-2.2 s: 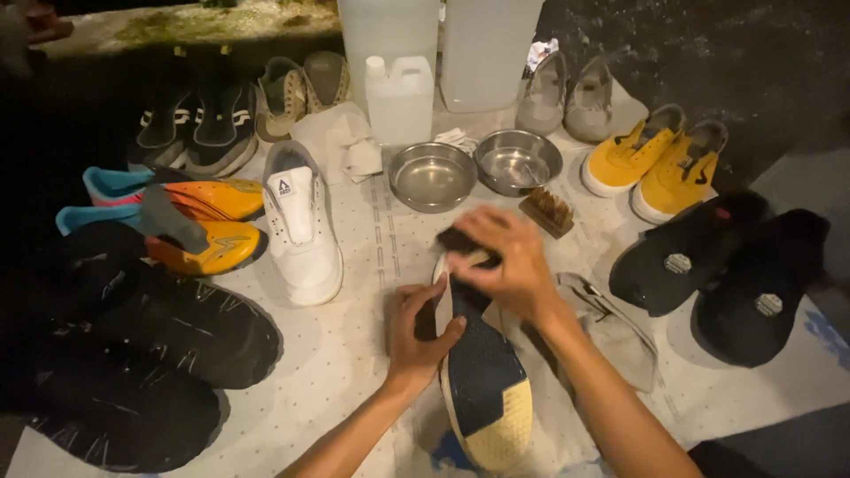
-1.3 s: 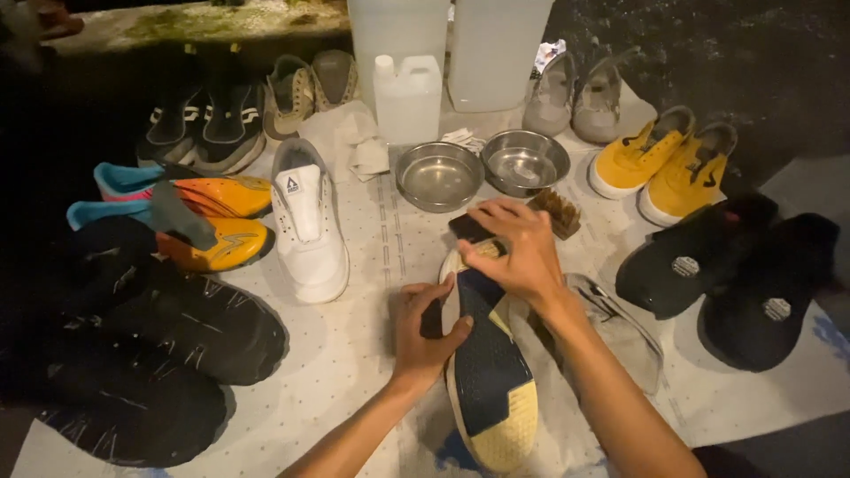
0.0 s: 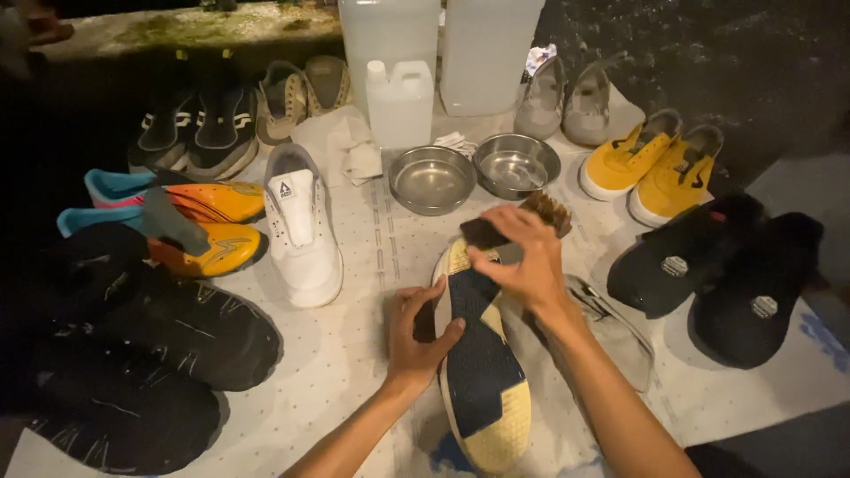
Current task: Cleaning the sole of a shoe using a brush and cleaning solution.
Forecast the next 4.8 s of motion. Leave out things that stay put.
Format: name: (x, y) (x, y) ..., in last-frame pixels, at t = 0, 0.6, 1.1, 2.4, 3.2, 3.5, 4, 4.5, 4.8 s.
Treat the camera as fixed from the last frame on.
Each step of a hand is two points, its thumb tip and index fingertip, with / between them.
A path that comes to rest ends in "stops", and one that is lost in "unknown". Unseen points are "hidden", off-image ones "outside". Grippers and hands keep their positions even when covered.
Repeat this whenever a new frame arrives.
dark rectangular scrubbing brush: (491, 231) (501, 232) (502, 235) (491, 249) (475, 259) (477, 258) (493, 241) (472, 258) (487, 241)
right hand: (470, 251)/(481, 215) (478, 251)/(490, 219) (479, 254)/(492, 220) (468, 263)/(481, 228) (453, 270)/(465, 237) (456, 270)/(468, 231) (467, 260)/(479, 220) (452, 270)/(456, 236) (466, 257)/(477, 221)

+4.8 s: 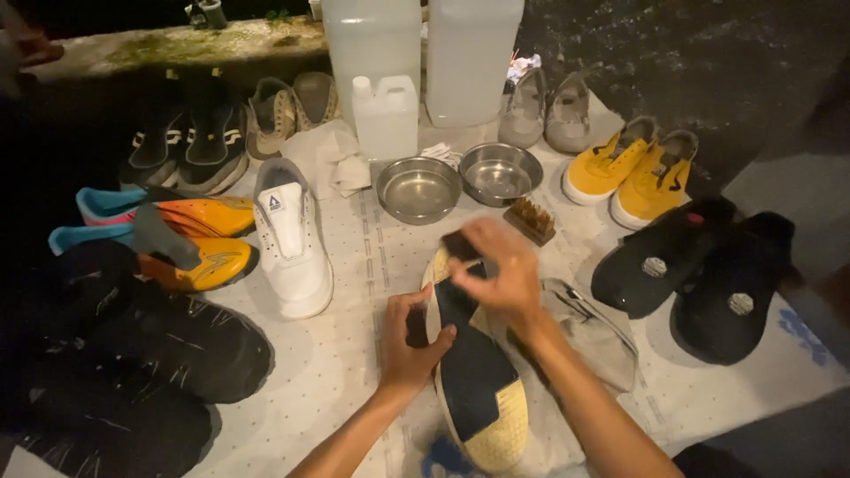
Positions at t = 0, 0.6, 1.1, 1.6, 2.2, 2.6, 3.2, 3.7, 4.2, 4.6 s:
dark rectangular scrubbing brush: (471, 247) (479, 232) (451, 254) (450, 270) (444, 266) (454, 244) (451, 257) (451, 249) (457, 237) (439, 271)
left hand: (449, 327)/(433, 289) (452, 325)/(436, 291) (453, 324)/(436, 294) (452, 325)/(437, 305) (452, 326)/(436, 305) (453, 327)/(435, 294) (452, 326)/(435, 297) (453, 327)/(434, 298) (454, 327)/(438, 293) (452, 327)/(435, 308)
right hand: (452, 263)/(461, 228) (455, 247)/(467, 219) (427, 266)/(432, 238) (435, 288)/(430, 250) (429, 287)/(425, 245) (436, 263)/(441, 228) (434, 278)/(434, 236) (427, 267)/(438, 230) (432, 258)/(445, 224) (421, 293)/(421, 251)

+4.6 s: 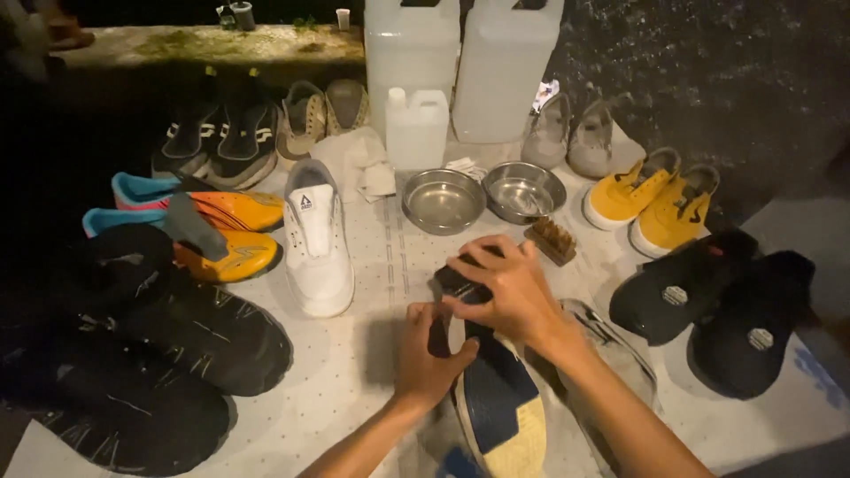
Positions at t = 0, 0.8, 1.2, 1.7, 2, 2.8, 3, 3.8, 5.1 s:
sneaker with navy and cream sole: (495, 382) (495, 377) (495, 372) (495, 372) (494, 373) (495, 371) (492, 369) (439, 359) (441, 372)
dark rectangular scrubbing brush: (465, 281) (485, 275) (505, 250) (508, 255) (508, 256) (514, 255) (500, 266) (504, 264) (486, 277)
left hand: (473, 338)/(456, 319) (475, 339)/(457, 302) (475, 338)/(458, 299) (475, 338)/(458, 303) (475, 337)/(458, 301) (476, 337)/(459, 300) (473, 337)/(457, 300) (436, 317)/(437, 282) (471, 332)/(446, 286)
right hand: (447, 302)/(448, 261) (464, 289)/(471, 249) (479, 263)/(495, 234) (481, 272)/(496, 240) (482, 272)/(494, 242) (487, 269)/(502, 238) (490, 290)/(492, 249) (503, 281)/(487, 255) (493, 289)/(477, 272)

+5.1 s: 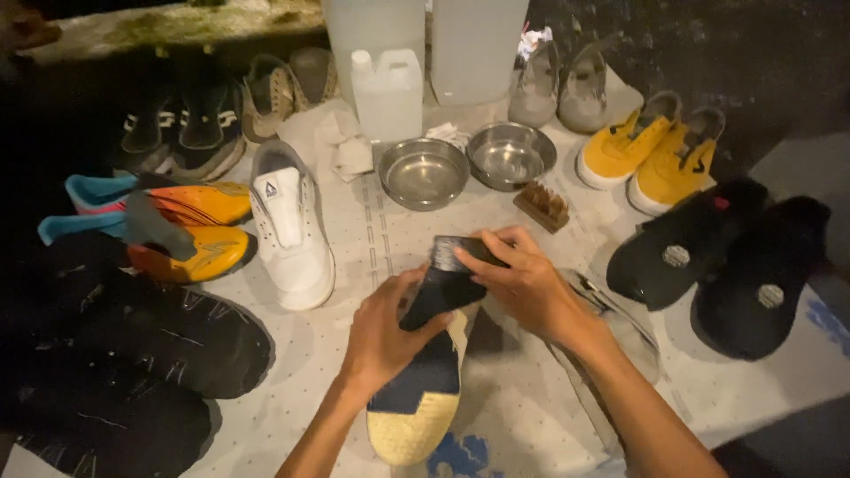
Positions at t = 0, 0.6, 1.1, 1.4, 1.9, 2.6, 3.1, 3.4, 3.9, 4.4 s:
dark rectangular scrubbing brush: (467, 255) (479, 252) (475, 249) (472, 252) (473, 251) (483, 245) (466, 250) (466, 251) (472, 248) (501, 249)
left hand: (454, 315)/(426, 267) (455, 317)/(426, 270) (453, 314)/(428, 266) (449, 315)/(430, 277) (452, 315)/(429, 282) (454, 317)/(428, 275) (452, 317)/(428, 277) stops
right hand: (476, 266)/(457, 250) (480, 269)/(461, 247) (476, 266)/(461, 247) (478, 274)/(459, 247) (482, 276)/(461, 248) (488, 263)/(473, 245) (469, 268)/(454, 252) (468, 270)/(453, 253) (478, 272)/(457, 250) (507, 274)/(487, 245)

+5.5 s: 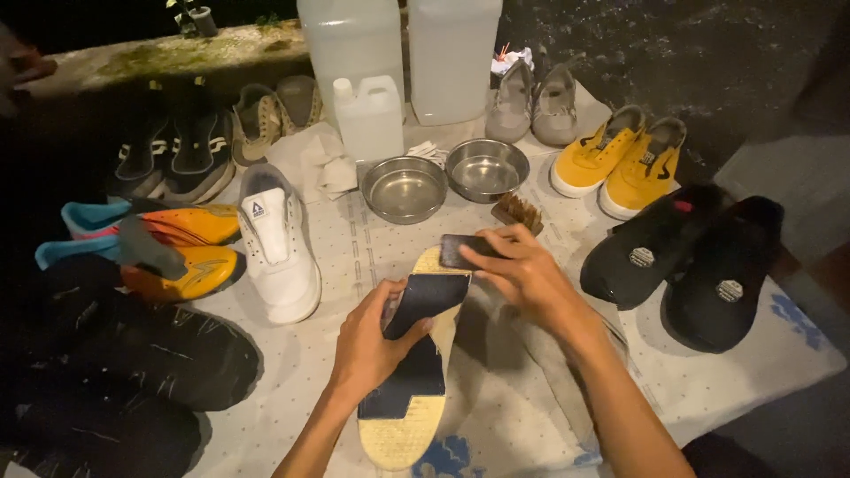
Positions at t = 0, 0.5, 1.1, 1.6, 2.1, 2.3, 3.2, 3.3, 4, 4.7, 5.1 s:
dark rectangular scrubbing brush: (474, 251) (460, 249) (460, 246) (455, 249) (455, 249) (451, 245) (448, 256) (465, 231) (434, 255) (449, 257) (471, 231)
right hand: (480, 282)/(460, 248) (467, 274)/(452, 244) (459, 273)/(447, 239) (460, 270)/(444, 254) (461, 273)/(441, 250) (460, 262)/(433, 227) (435, 285)/(427, 243) (448, 262)/(450, 222) (420, 277)/(423, 240) (437, 291)/(437, 242) (443, 264)/(459, 218)

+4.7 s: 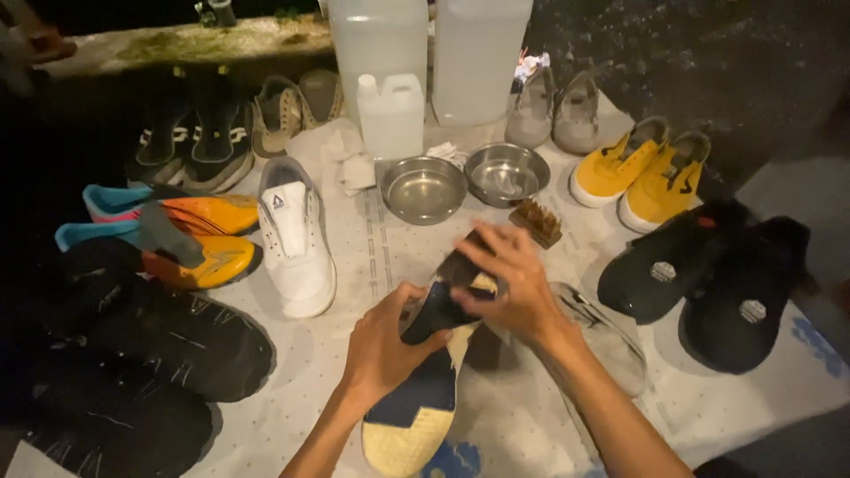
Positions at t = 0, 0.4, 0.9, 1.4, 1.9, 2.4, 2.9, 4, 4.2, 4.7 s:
dark rectangular scrubbing brush: (469, 259) (492, 234) (500, 237) (505, 243) (502, 259) (508, 259) (487, 268) (469, 274) (462, 277) (457, 272)
right hand: (454, 292)/(458, 244) (462, 266)/(480, 220) (477, 261)/(492, 222) (481, 270)/(498, 227) (484, 291)/(489, 244) (496, 293)/(490, 246) (478, 303)/(471, 251) (452, 297)/(462, 248) (442, 310)/(450, 260) (438, 303)/(446, 253)

